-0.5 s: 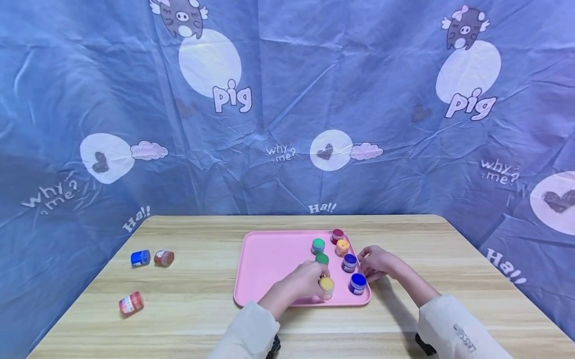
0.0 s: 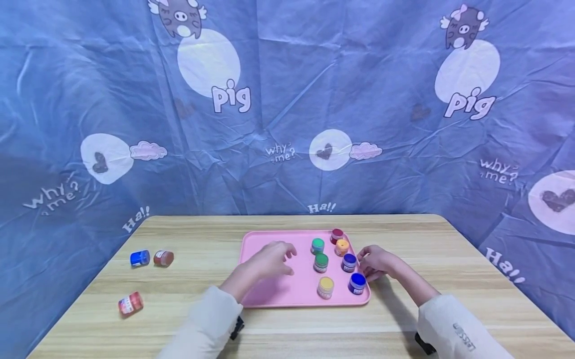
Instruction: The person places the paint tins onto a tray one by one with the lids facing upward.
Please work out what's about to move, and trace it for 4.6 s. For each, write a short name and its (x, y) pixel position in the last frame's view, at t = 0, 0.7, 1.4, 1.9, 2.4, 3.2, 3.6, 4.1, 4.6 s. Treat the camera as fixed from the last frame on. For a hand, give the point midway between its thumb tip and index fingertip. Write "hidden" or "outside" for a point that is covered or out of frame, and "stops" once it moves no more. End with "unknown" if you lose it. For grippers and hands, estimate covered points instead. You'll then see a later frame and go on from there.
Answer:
brown paint tin: (164, 258) (164, 258) (164, 258) (164, 257) (167, 255) (183, 246) (197, 241) (215, 235) (234, 230)
left hand: (299, 268) (222, 238) (174, 254) (165, 262) (166, 261) (185, 253) (200, 248) (218, 240) (240, 235)

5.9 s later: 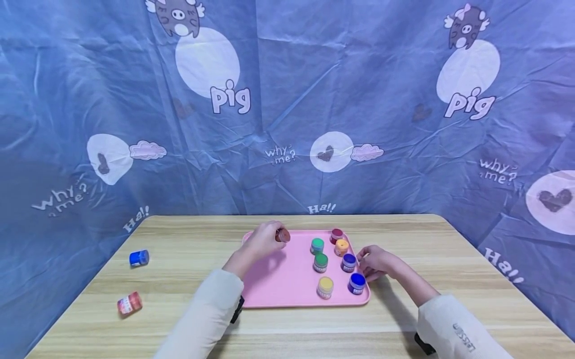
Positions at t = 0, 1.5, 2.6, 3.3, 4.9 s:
brown paint tin: (282, 235) (295, 256) stops
left hand: (290, 240) (302, 258) (246, 253) (173, 278) unknown

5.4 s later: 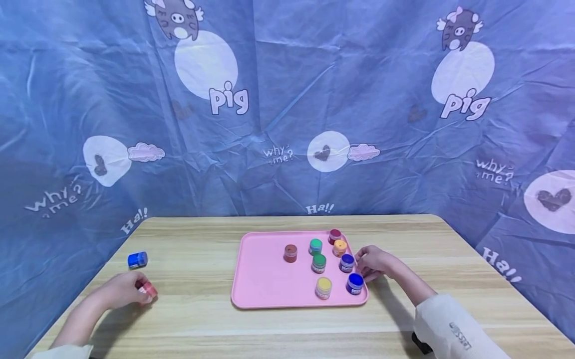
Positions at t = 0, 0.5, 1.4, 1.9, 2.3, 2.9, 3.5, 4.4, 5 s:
red paint tin: hidden hidden (208, 258) (235, 253) (251, 250) (268, 250) (282, 254) (291, 272) (292, 274)

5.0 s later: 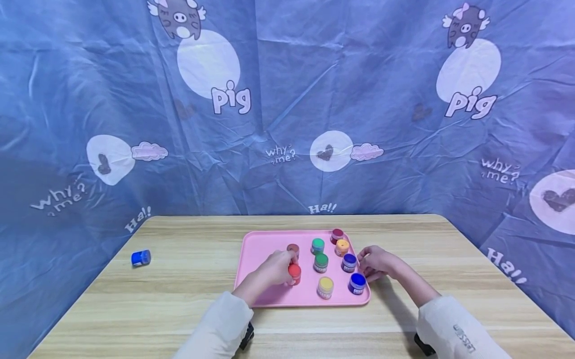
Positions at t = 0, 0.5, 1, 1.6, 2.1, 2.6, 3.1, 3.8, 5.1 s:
blue paint tin: (140, 258) (140, 258) (140, 258) (140, 258) (140, 258) (142, 259) (144, 260) (154, 256) (183, 251)
left hand: (299, 279) (290, 272) (247, 250) (187, 250) (154, 257) unknown

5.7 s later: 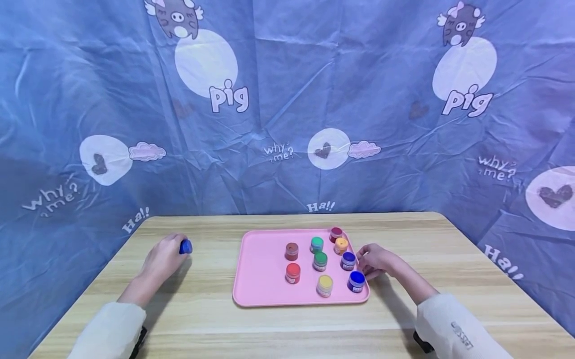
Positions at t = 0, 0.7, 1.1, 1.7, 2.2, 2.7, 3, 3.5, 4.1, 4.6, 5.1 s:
blue paint tin: (185, 247) (193, 247) (202, 246) (215, 247) (227, 250) (239, 255) (247, 257) (261, 261) (275, 267) (283, 274) (290, 285)
left hand: (188, 249) (198, 249) (207, 248) (221, 248) (234, 252) (248, 256) (256, 260) (269, 265) (283, 271) (292, 279) (299, 289)

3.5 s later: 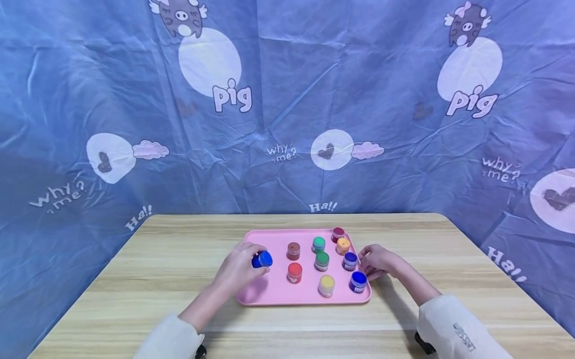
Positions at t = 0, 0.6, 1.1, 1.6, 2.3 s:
blue paint tin: (262, 260) (276, 266) (284, 274) (291, 284) (295, 290)
left hand: (270, 264) (284, 270) (293, 278) (300, 288) (302, 293)

